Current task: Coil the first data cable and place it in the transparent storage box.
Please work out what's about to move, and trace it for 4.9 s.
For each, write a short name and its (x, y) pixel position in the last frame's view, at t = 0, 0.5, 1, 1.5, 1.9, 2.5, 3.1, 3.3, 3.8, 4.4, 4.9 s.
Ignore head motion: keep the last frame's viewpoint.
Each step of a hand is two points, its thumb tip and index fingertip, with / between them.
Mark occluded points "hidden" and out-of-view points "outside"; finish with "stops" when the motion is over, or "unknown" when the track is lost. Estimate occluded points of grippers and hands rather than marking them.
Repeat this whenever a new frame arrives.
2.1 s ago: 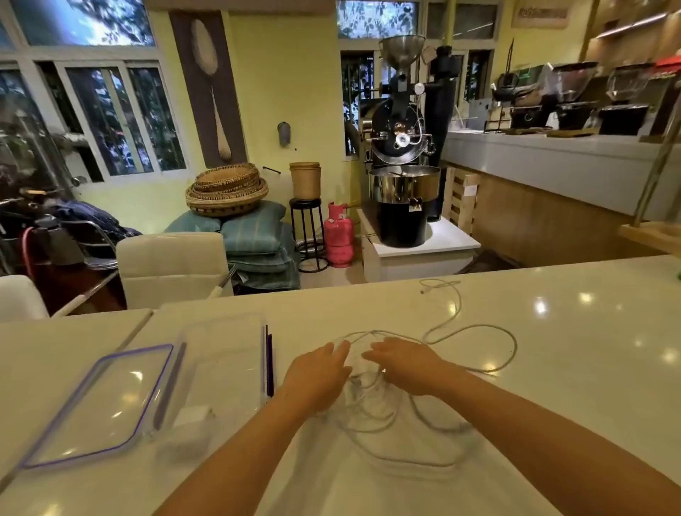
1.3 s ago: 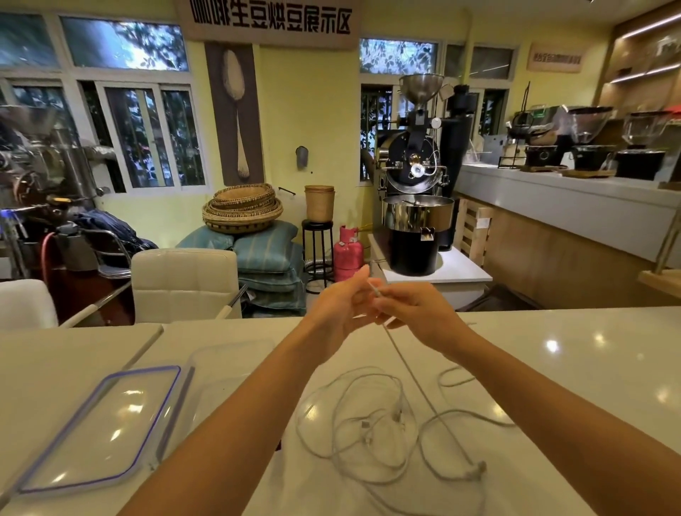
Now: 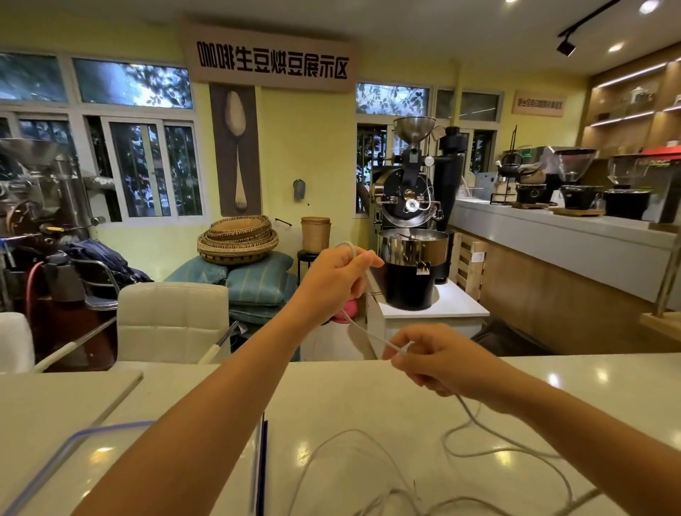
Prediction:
light gray data cable: (388, 344) (391, 305) (396, 323) (358, 351) (393, 307) (403, 304) (394, 302) (387, 295) (391, 258) (383, 308) (332, 304)
left hand: (371, 247)/(385, 264) (386, 297)/(395, 331) (401, 263)/(424, 294) (372, 255)/(375, 282) (380, 303)/(376, 336) (396, 309)/(388, 348) (376, 293)/(370, 332) (362, 274)/(359, 313) (349, 250)/(358, 287) (395, 254)/(410, 293) (355, 258)/(362, 282)
right hand: (383, 353)/(380, 360) (392, 289)/(395, 302) (381, 260)/(383, 279) (340, 357)/(336, 372) (419, 296)/(400, 293) (444, 245)/(439, 247) (426, 296)/(418, 308) (405, 312)/(409, 318) (429, 380)/(436, 382) (343, 280)/(359, 282) (349, 332)/(342, 349)

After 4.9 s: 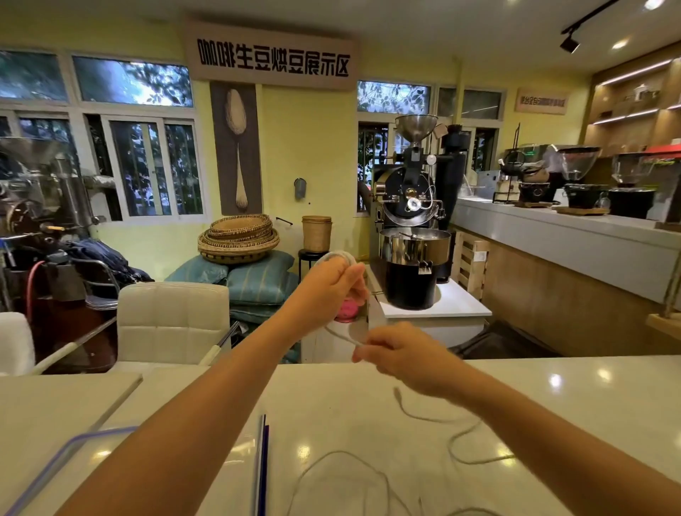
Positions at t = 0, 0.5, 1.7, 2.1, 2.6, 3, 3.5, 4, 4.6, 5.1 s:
light gray data cable: (335, 309) (389, 311) (379, 305) (407, 295) (336, 279) (363, 312) (359, 332) (370, 327) (373, 330) (364, 336)
left hand: (359, 260)/(367, 286) (401, 295)/(409, 328) (384, 285)/(402, 323) (427, 276)/(436, 305) (358, 261)/(363, 276) (378, 296)/(380, 319) (375, 335)/(387, 333) (375, 306)/(387, 327) (370, 296)/(376, 324) (367, 301)/(365, 329)
right hand: (353, 338)/(346, 354) (388, 260)/(407, 265) (420, 226)/(415, 230) (386, 270)/(389, 279) (341, 334)/(339, 339) (367, 300)/(370, 303) (371, 297)/(367, 305) (385, 278)/(380, 295) (382, 284)/(389, 286) (374, 295)/(360, 312)

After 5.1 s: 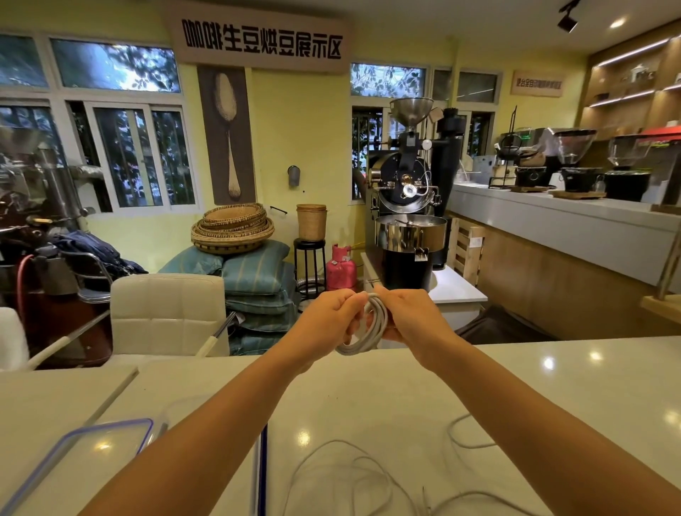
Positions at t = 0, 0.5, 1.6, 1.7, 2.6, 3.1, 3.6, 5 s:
light gray data cable: (363, 325) (358, 334) (355, 353) (359, 354) (343, 344) (309, 353) (240, 374) (187, 458)
left hand: (365, 289)/(364, 317) (366, 298)/(370, 317) (362, 306)/(359, 327) (364, 309)/(358, 333) (345, 305)/(348, 327) (314, 339)/(318, 345) (241, 368)/(251, 327) (186, 435)/(179, 432)
right hand: (373, 282)/(359, 300) (360, 316)/(349, 317) (353, 344)/(356, 333) (354, 343)/(351, 338) (355, 318)/(344, 312) (328, 326)/(317, 324) (265, 343)/(259, 348) (203, 431)/(198, 437)

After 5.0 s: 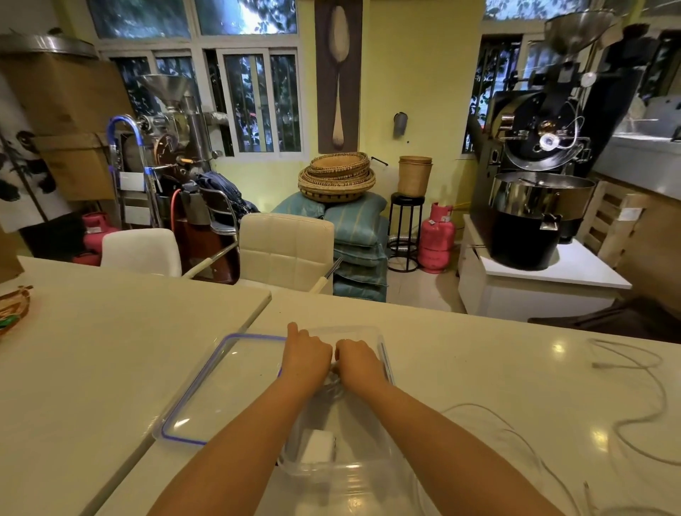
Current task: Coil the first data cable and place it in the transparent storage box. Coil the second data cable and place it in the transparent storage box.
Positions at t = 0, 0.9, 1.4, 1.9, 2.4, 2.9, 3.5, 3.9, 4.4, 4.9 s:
white data cable: (509, 452) (509, 452) (509, 452) (509, 452) outside (557, 447) (553, 381) (664, 342) (674, 265) (648, 277)
left hand: (322, 360)/(314, 356) (315, 357)/(314, 349) (392, 327)/(398, 318) (512, 478)/(508, 463) outside/(524, 497) (631, 284)/(672, 319) (649, 176)/outside (556, 214)/(567, 222) (612, 243)/(656, 276) (642, 230)/(666, 247)
right hand: (338, 361)/(333, 365) (327, 375)/(337, 355) (408, 331)/(410, 308) (529, 467)/(521, 454) outside (621, 274)/(644, 277) (574, 247)/(567, 258) (556, 291)/(533, 306) (633, 189)/(646, 202) (567, 240)/(562, 258)

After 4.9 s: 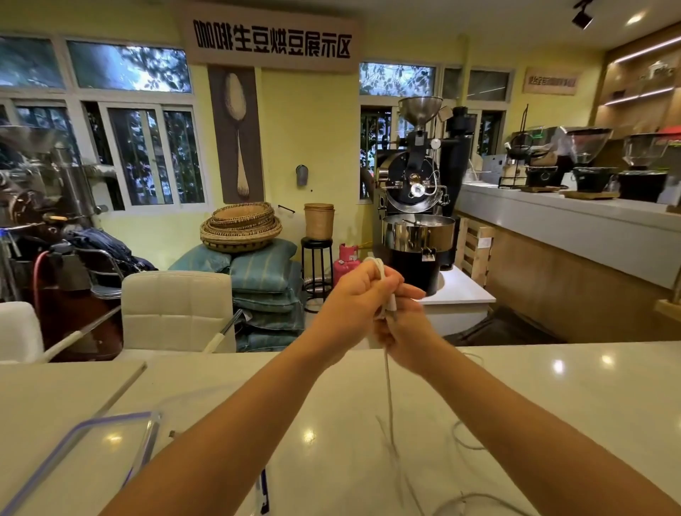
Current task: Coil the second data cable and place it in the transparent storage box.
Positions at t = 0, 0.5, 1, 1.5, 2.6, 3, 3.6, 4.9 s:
white data cable: (386, 311) (358, 318) (408, 324) (361, 323) (392, 298) (360, 298) (348, 311) (343, 287)
left hand: (396, 274)/(407, 285) (363, 294)/(362, 312) (402, 287)/(428, 317) (363, 267)/(375, 287) (400, 270)/(409, 291) (369, 251)/(384, 260) (354, 307)/(349, 326) (358, 268)/(362, 286)
right hand: (370, 283)/(361, 298) (359, 317)/(361, 334) (385, 271)/(388, 296) (345, 343)/(336, 363) (370, 307)/(362, 315) (349, 363)/(341, 362) (416, 336)/(387, 334) (338, 356)/(340, 381)

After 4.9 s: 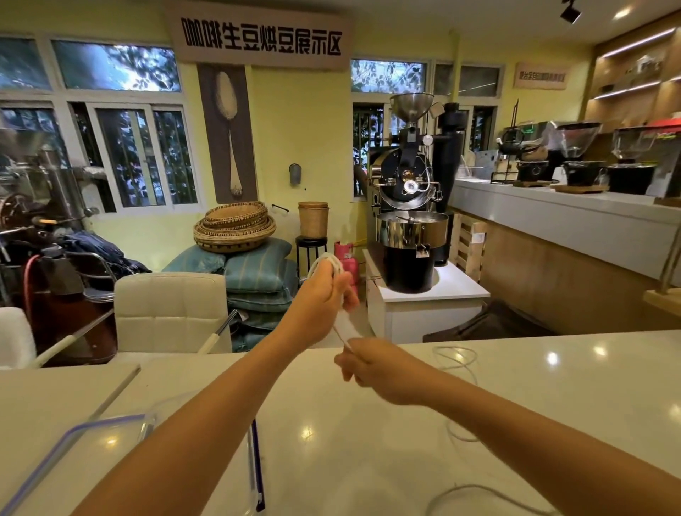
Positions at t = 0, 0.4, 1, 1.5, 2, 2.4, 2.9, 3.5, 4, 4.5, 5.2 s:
white data cable: (331, 284) (360, 331) (363, 309) (328, 309) (336, 317) (342, 296) (339, 298) (324, 310) (273, 338) (206, 423) (233, 421)
left hand: (348, 266)/(352, 283) (363, 313)/(371, 342) (369, 281)/(371, 304) (320, 279)/(336, 295) (332, 283)/(342, 301) (327, 266)/(343, 284) (323, 270)/(334, 292) (311, 287)/(318, 307) (269, 317)/(266, 326) (206, 401)/(201, 409) (232, 404)/(231, 409)
right hand: (330, 353)/(333, 378) (375, 285)/(371, 293) (367, 289)/(358, 303) (346, 334)/(342, 325) (332, 344)/(322, 331) (340, 301)/(330, 298) (332, 298)/(330, 293) (323, 317)/(333, 292) (270, 351)/(275, 331) (221, 416)/(224, 411) (216, 459)/(229, 413)

